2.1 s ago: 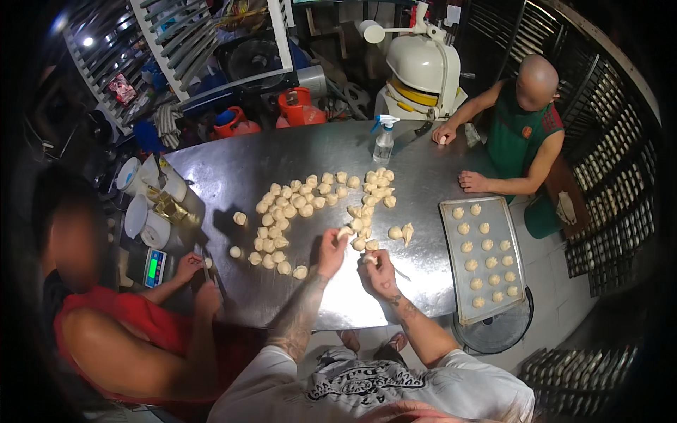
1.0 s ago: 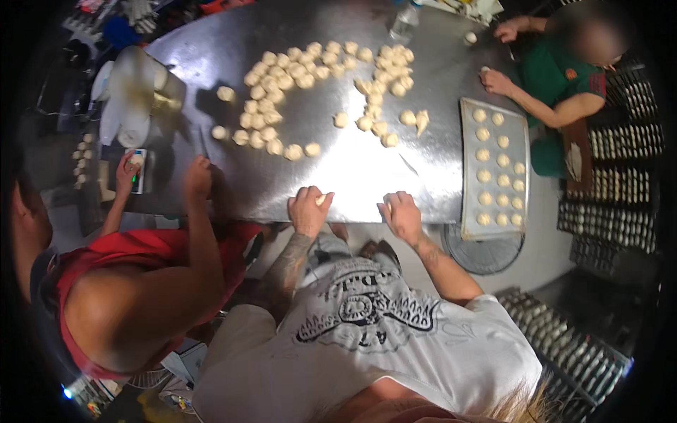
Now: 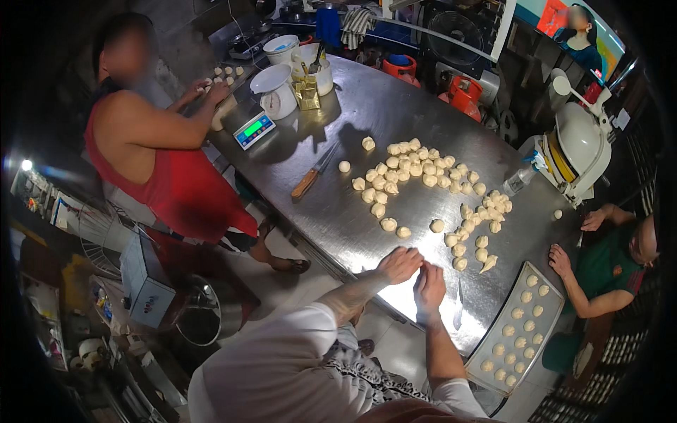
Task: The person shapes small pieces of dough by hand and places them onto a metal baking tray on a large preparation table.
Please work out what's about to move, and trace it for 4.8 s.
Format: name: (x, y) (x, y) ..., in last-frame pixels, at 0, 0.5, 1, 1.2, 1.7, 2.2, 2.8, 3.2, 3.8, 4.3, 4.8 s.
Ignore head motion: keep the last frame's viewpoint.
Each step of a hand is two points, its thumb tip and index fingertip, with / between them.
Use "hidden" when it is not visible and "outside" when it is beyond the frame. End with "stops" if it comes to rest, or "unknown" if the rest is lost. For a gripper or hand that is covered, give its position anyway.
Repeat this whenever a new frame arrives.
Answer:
small metal knife: (459, 301) (459, 301) (459, 301) (459, 301) (459, 301) (459, 301) (459, 301) (459, 301) (459, 301) (456, 303) (442, 304)
left hand: (413, 267)/(415, 263) (405, 275)/(408, 272) (400, 268)/(410, 267) (408, 266)/(419, 265) (396, 278)/(404, 278) (402, 270)/(407, 271) (398, 278)/(402, 277) (399, 275)/(405, 275) (419, 270)/(424, 267) (428, 301)/(435, 284) (426, 300)/(430, 288)
right hand: (424, 275)/(423, 267) (420, 293)/(419, 287) (430, 297)/(427, 289) (422, 283)/(422, 276) (423, 298)/(422, 292) (424, 289)/(423, 281) (420, 292)/(421, 285) (426, 296)/(426, 290) (434, 276)/(442, 272) (447, 314)/(451, 313) (435, 318)/(438, 304)

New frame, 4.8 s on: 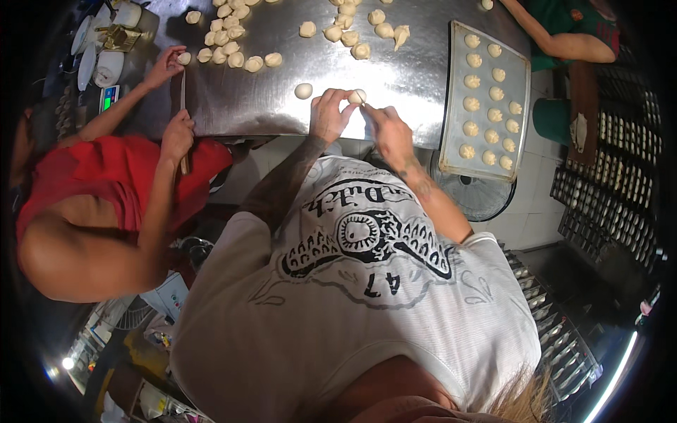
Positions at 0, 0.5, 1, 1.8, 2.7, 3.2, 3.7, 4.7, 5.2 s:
small metal knife: (365, 105) (372, 123) (330, 108) hidden (391, 62) stops
small dough ball: (304, 91) (304, 91) (304, 91) hidden (373, 125) (434, 151) (447, 151) hidden hidden
small dough ball: (357, 97) (357, 100) (357, 100) (357, 100) (414, 142) (482, 183) (478, 186) hidden hidden
left hand: (354, 108)/(351, 94) (359, 110)/(353, 94) (319, 104)/(299, 83) (319, 108)/(309, 86) (367, 130)/(361, 115) (423, 155)/(424, 141) (436, 155)/(436, 140) (447, 145)/(446, 134) (333, 57)/(326, 41)
right hand: (373, 122)/(366, 106) (377, 129)/(370, 111) (350, 118)/(342, 100) (325, 108)/(318, 92) (395, 149)/(398, 129) (468, 184)/(474, 171) (466, 186)/(475, 173) (467, 157)/(475, 144) (358, 36)/(353, 23)

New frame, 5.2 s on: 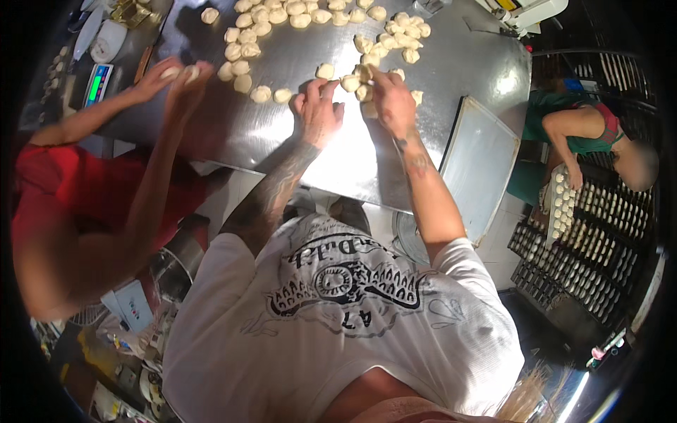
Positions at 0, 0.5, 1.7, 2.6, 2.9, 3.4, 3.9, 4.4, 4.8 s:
left hand: (342, 106)/(339, 87) (308, 140)/(300, 127) (306, 145)/(312, 140) (323, 128)/(335, 123) (311, 134)/(319, 130) (327, 119)/(335, 116) (313, 128)/(317, 125) (298, 143)/(303, 140) (299, 144)/(303, 143)
right hand: (373, 92)/(372, 76) (368, 164)/(378, 152) (357, 165)/(349, 157) (354, 146)/(347, 138) (360, 160)/(353, 154) (349, 141)/(345, 134) (334, 143)/(330, 136) (344, 152)/(342, 144) (348, 158)/(345, 150)

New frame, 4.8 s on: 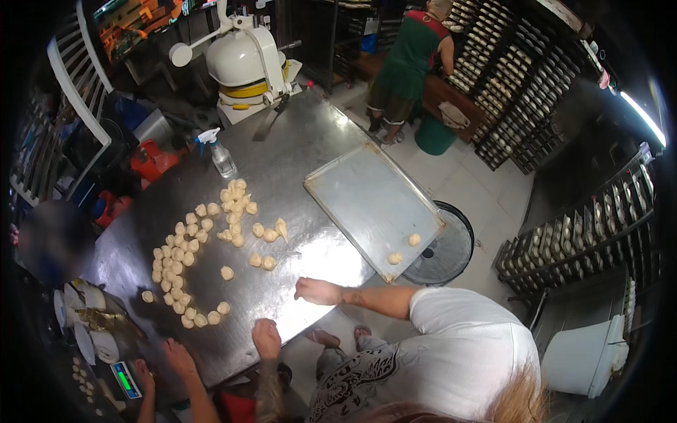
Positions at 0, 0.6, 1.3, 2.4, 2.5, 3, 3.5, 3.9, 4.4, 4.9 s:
small metal knife: (297, 259) (298, 256) (298, 252) (325, 295) (313, 289) (388, 302) (362, 295) (361, 310) (275, 313) (306, 321)
small dough ball: hidden hidden hidden (265, 314) (265, 314) (265, 314) (265, 314) (265, 314) (273, 313) (279, 314)
left hand: (269, 321)/(271, 318) (274, 303)/(274, 298) (287, 300)/(277, 291) (314, 294)/(302, 289) (315, 294)/(303, 288) (311, 311)/(290, 296) (284, 335)/(274, 330) (272, 324)/(251, 319) (285, 314)/(269, 307) (289, 315)/(273, 311)
right hand: (301, 298)/(293, 296) (290, 292)/(285, 287) (315, 259)/(319, 252) (335, 294)/(322, 289) (331, 293)/(317, 288) (390, 309)/(388, 299) (363, 301)/(366, 309) (369, 311)/(363, 320) (297, 316)/(282, 309) (317, 318)/(302, 313)

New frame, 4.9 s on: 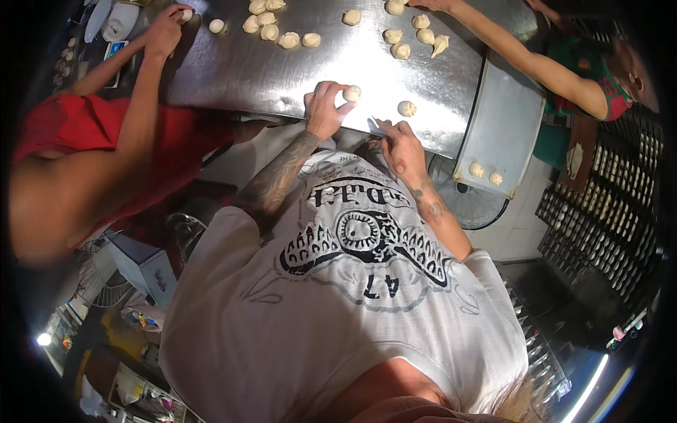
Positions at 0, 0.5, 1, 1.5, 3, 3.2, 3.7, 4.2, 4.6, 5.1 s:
small metal knife: (374, 126) (433, 105) (439, 79) stops
small dough ball: (351, 94) (353, 97) (367, 114) (477, 144) (484, 150) stops
small dough ball: (406, 108) (406, 108) (410, 117) (514, 186) stops
left hand: (354, 104)/(347, 86) (357, 111)/(348, 88) (372, 122)/(364, 104) (470, 153)/(475, 134) (333, 69)/(326, 59) (355, 71)/(347, 58) (352, 81)/(356, 77) (335, 95)/(342, 86) (332, 90)/(339, 83) (338, 71)/(348, 64)
right hand: (381, 134)/(375, 116) (431, 133)/(432, 114) (402, 125)/(404, 108) (505, 181)/(515, 178) (394, 126)/(399, 117) (377, 98)/(380, 86) (370, 98)/(364, 89) (382, 109)/(374, 99) (380, 106)/(373, 98) (385, 91)/(377, 86)

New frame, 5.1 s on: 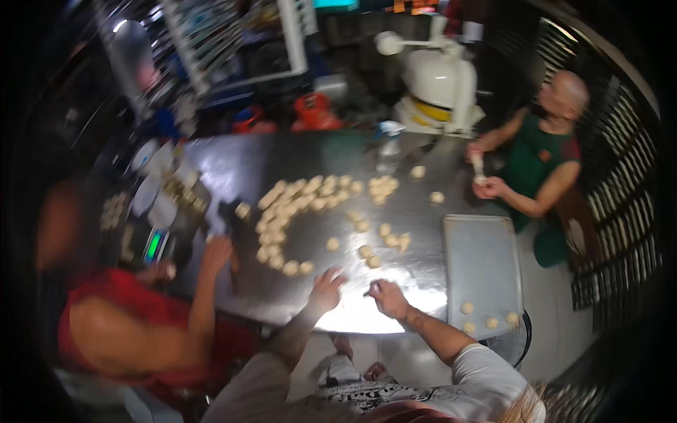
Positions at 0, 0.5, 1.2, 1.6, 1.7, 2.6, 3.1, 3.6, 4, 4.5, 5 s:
small metal knife: (407, 274) (407, 274) (407, 274) (407, 274) (407, 274) (407, 274) (407, 274) (407, 274) (407, 276) (388, 294) (387, 296)
left hand: (333, 289)/(339, 282) (347, 283)/(351, 278) (336, 295)/(342, 294) (337, 301)/(340, 298) (348, 285)/(350, 283) (349, 292)/(353, 289) (342, 299)/(346, 297) (351, 285)/(354, 282) (359, 296)/(357, 283) (381, 306)/(377, 291) (382, 306)/(379, 293)
right hand: (372, 298)/(364, 295) (362, 285)/(357, 282) (384, 304)/(376, 301) (380, 311)/(375, 306) (367, 293)/(363, 289) (368, 303)/(364, 297) (378, 304)/(373, 297) (374, 286)/(373, 278) (408, 291)/(418, 286) (394, 311)/(393, 297) (395, 313)/(389, 301)

